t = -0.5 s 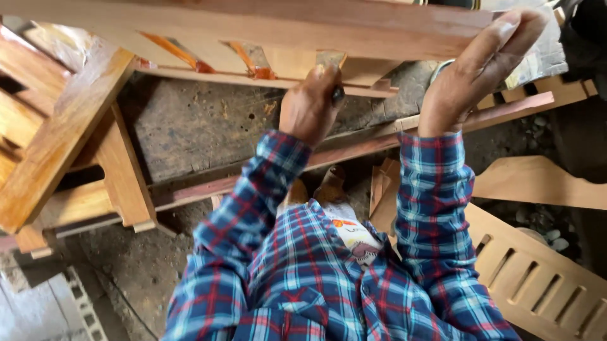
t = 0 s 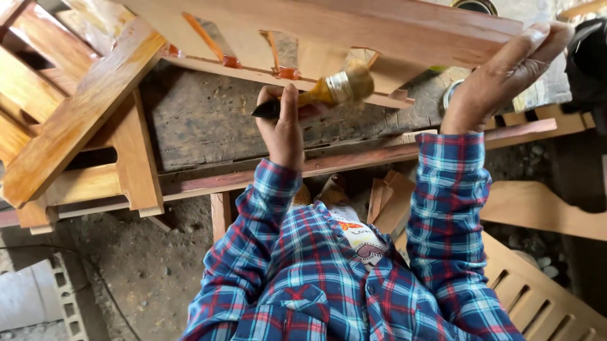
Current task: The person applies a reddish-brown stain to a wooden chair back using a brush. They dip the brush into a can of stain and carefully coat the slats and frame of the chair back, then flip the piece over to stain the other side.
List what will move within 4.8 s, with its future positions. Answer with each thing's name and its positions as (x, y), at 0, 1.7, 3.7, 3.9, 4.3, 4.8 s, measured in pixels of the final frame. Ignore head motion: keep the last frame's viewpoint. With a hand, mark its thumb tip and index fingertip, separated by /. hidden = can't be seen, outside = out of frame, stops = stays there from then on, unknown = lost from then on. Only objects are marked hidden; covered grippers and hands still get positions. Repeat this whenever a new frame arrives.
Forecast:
unstained slatted wooden chair back: (318, 43) (339, 33) (299, 63) (286, 74) (260, 88) (285, 105)
yellow-handled paintbrush: (321, 93) (158, 58) hidden hidden hidden (27, 32)
left hand: (289, 87)/(289, 104) (118, 69)/(133, 74) unknown
right hand: (537, 39)/(557, 26) (545, 15)/(540, 8) (512, 100)/(501, 95) (501, 120)/(496, 111) (508, 127)/(505, 124) (503, 47)/(495, 63)

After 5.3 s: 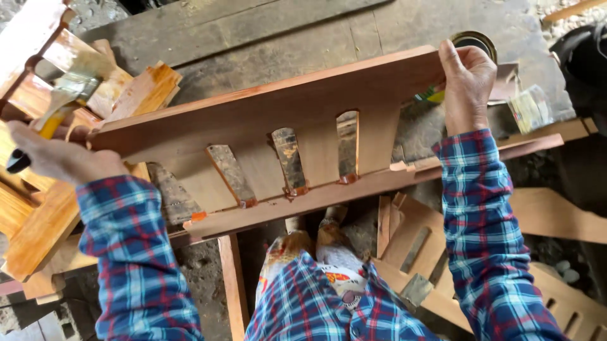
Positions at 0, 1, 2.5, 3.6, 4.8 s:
unstained slatted wooden chair back: (289, 147) (302, 135) (305, 132) (275, 149) (258, 173)
yellow-handled paintbrush: (57, 114) (85, 231) (181, 244) (189, 221) (166, 212)
left hand: (12, 130)/(41, 116) (38, 265)/(65, 262) (152, 269)/(163, 264) (168, 240)/(179, 236) (138, 228)/(154, 218)
right hand: (448, 40)/(447, 60) (401, 23)/(405, 35) (372, 31)/(375, 32) (424, 146)/(425, 138) (415, 202)/(418, 193)

